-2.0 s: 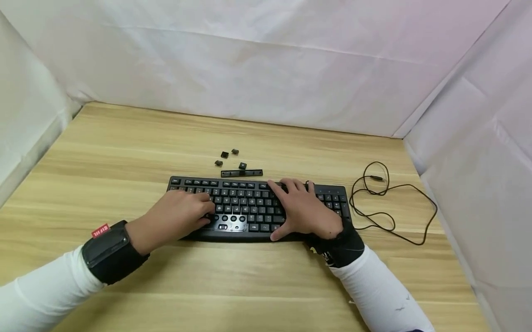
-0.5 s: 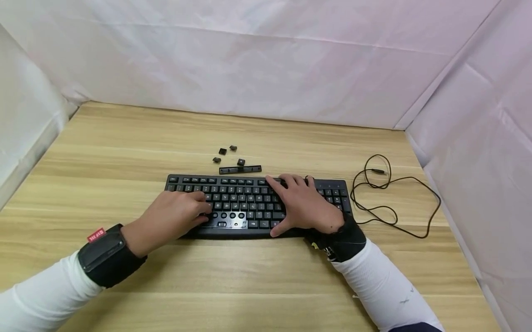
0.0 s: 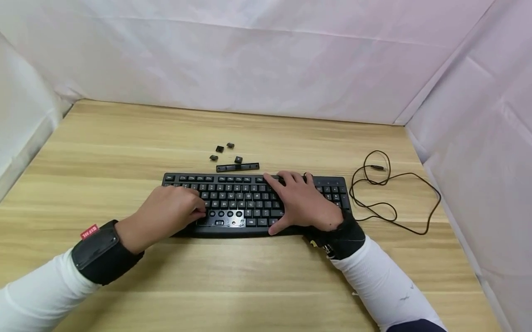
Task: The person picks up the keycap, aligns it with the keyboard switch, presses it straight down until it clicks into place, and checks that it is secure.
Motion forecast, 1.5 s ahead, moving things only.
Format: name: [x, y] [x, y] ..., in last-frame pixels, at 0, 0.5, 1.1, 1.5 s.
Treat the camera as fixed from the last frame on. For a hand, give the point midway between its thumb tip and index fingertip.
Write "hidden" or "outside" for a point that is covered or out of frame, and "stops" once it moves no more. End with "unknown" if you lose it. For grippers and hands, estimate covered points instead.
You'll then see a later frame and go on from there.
left hand: [200, 218] [201, 218] [204, 199] [208, 159]

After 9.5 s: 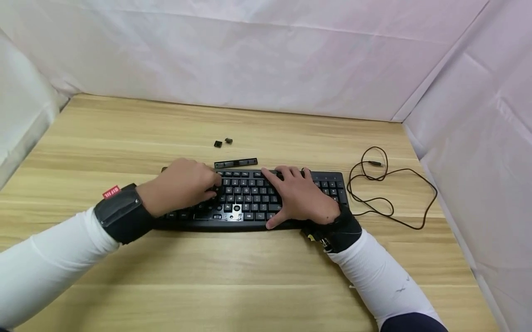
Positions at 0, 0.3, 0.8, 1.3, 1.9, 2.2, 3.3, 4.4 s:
left hand: [214, 193] [212, 204] [213, 209] [202, 207] [206, 209] [216, 210] [212, 210] [223, 138]

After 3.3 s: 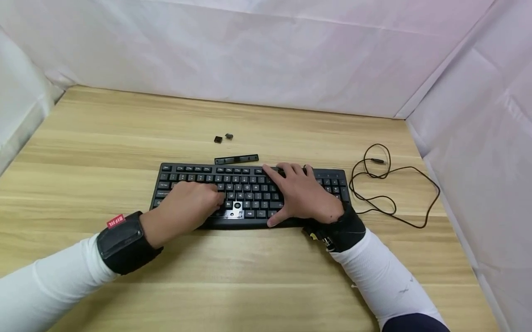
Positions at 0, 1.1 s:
left hand: [213, 208] [224, 134]

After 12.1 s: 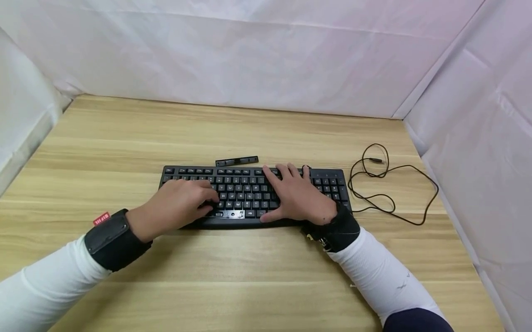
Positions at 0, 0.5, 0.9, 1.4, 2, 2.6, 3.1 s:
left hand: [212, 208] [215, 209] [212, 209] [211, 209] [209, 209] [208, 210] [233, 171]

